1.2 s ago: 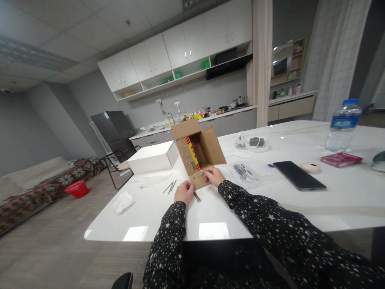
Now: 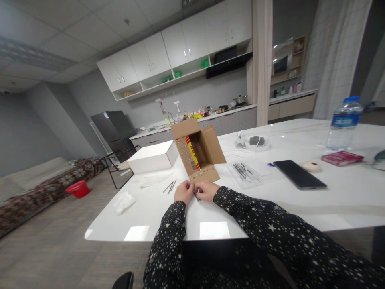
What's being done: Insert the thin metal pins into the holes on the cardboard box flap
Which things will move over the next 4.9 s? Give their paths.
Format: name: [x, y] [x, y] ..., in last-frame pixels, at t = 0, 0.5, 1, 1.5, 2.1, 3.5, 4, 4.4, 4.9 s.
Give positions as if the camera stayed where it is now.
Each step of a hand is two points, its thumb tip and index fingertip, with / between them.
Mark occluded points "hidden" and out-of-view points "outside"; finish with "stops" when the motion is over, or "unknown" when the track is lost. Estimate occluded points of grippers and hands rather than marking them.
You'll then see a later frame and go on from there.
thin metal pin: [197, 197] [197, 195] [197, 195] [198, 192] [200, 190] [202, 184] [205, 172] stops
right hand: [198, 194]/[197, 194] [198, 198]/[196, 196] [199, 198]/[196, 196] [201, 194]/[198, 194] [204, 191]/[202, 190] [202, 187]/[200, 184] [207, 175]/[206, 173] stops

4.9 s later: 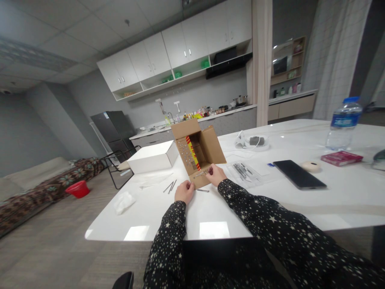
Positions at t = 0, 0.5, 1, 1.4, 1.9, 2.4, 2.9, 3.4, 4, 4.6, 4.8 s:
right hand: [209, 175]/[209, 173] [209, 174]/[209, 172] [204, 172]/[204, 171] [204, 171]/[203, 171] [205, 169]/[206, 169] [207, 171]/[204, 170] [206, 172]/[203, 172] [206, 175]/[203, 172] [204, 180]/[203, 181] [203, 189]/[202, 189] [203, 189]/[203, 189]

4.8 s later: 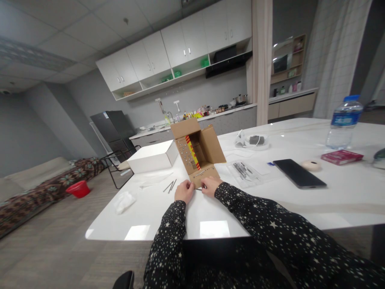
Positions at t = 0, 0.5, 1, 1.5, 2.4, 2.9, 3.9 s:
thin metal pin: [200, 189] [204, 188] [204, 187] [203, 185] [208, 170] stops
right hand: [203, 189]/[203, 189] [204, 189]/[207, 186] [204, 189]/[207, 185] [205, 184]/[205, 180] [211, 171]/[210, 170] [211, 170]/[211, 170] [205, 172]/[204, 171]

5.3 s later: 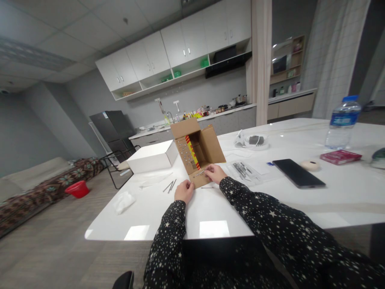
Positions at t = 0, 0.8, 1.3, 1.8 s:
right hand: [205, 172]/[206, 171] [204, 189]/[207, 187] [203, 191]/[208, 187] [204, 182]/[207, 181]

